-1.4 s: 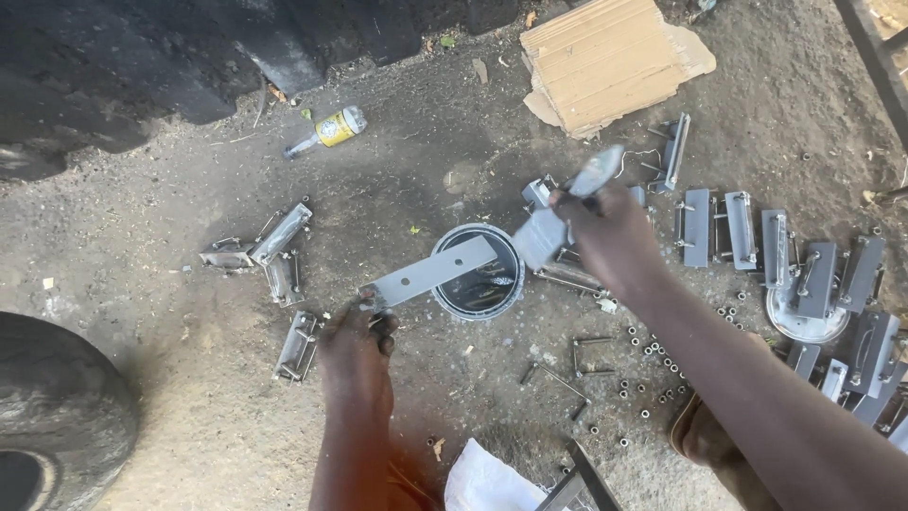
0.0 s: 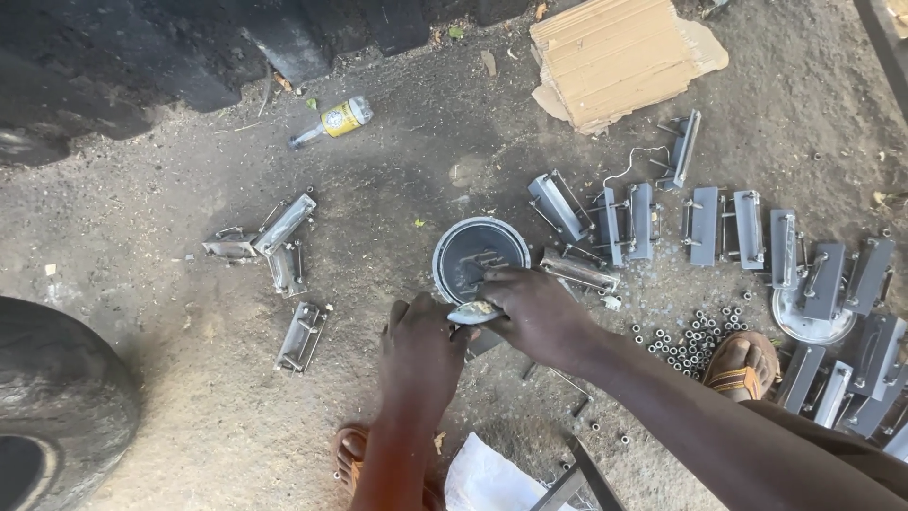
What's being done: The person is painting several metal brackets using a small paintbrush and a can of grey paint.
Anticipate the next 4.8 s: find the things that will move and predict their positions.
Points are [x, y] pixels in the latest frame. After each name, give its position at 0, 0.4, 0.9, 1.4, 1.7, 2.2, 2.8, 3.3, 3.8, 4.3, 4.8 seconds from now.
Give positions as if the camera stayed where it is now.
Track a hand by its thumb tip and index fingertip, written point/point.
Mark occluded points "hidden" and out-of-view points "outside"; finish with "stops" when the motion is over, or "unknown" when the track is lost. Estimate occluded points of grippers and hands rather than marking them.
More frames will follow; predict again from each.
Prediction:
paintbrush coated in grey paint: [477, 315] [485, 288] [557, 259] [521, 270] [511, 269] [512, 266] [507, 276] [549, 213] [551, 232] [528, 298] [626, 192]
grey metal angle bracket with two holes: [482, 341] [490, 363] [454, 369] [468, 282] [472, 269] [464, 275] [468, 276] [480, 281] [482, 268] [476, 265] [500, 272]
left hand: [463, 335]/[455, 326] [463, 348]/[454, 357] [432, 367]/[431, 392] [427, 326]/[433, 317] [443, 324]/[447, 331] [435, 321]/[445, 332] [429, 322]/[441, 334] [426, 320]/[437, 312] [427, 319]/[437, 313] [422, 310]/[427, 295] [432, 319]/[438, 295]
right hand: [488, 321]/[486, 314] [486, 302]/[487, 301] [532, 214]/[521, 265] [505, 260]/[505, 268] [506, 264]/[515, 278] [501, 259]/[506, 278] [489, 275]/[498, 291] [541, 220]/[539, 212] [557, 259]/[535, 251] [527, 320]/[516, 302] [611, 193]/[615, 194]

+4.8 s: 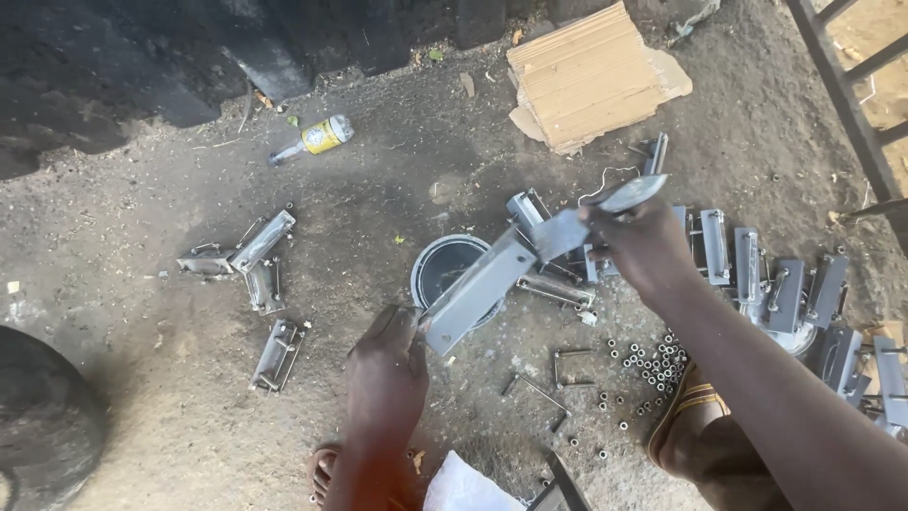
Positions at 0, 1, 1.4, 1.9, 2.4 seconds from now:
paintbrush coated in grey paint: [596, 214] [591, 216] [567, 224] [528, 237] [562, 207]
left hand: [410, 338]/[416, 315] [407, 330]/[416, 316] [411, 328]/[419, 306] [427, 321]/[442, 329] [421, 321]/[436, 326]
right hand: [582, 216]/[586, 217] [578, 210]/[572, 223] [559, 227]/[554, 229] [525, 248]/[526, 240] [554, 218]/[602, 241]

